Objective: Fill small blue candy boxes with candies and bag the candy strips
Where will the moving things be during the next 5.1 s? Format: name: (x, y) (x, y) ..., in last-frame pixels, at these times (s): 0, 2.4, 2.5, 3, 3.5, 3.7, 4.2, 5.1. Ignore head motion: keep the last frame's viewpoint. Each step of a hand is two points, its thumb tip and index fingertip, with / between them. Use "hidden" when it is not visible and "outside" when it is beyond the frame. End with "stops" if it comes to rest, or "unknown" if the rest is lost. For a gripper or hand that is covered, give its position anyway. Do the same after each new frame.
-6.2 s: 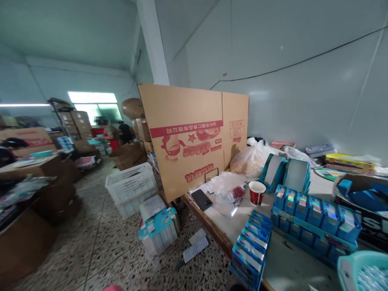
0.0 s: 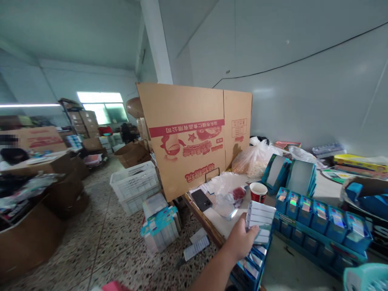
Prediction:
white candy strips: (260, 222) (260, 222) (260, 221) (260, 212) (259, 211) (236, 199) (222, 194) (233, 209)
left hand: (257, 228)/(257, 216) (258, 228)/(257, 215) (257, 227)/(257, 214) (261, 217)/(256, 208) (259, 215)/(253, 206) (237, 203)/(230, 194) (224, 197)/(210, 190) (220, 218)/(222, 213)

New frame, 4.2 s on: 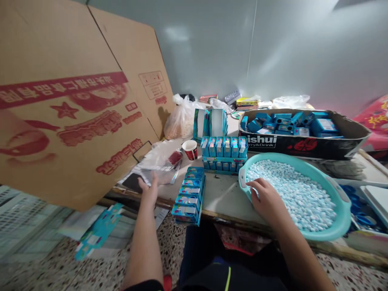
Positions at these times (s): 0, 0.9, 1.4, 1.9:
white candy strips: (155, 174) (172, 180) stops
left hand: (157, 176)/(139, 177) (160, 196)/(163, 190) (170, 189)/(173, 187) (170, 191)/(173, 189)
right hand: (254, 189)/(245, 186) (250, 192)/(243, 190) (253, 191)/(248, 189) (253, 193)/(251, 195)

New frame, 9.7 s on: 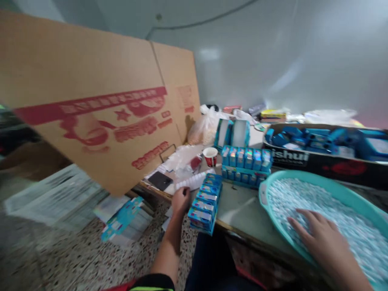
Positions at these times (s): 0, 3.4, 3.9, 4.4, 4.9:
right hand: (295, 222)/(298, 216) (305, 212)/(291, 205) (286, 214)/(286, 209) (293, 215)/(289, 214) (304, 212)/(298, 213)

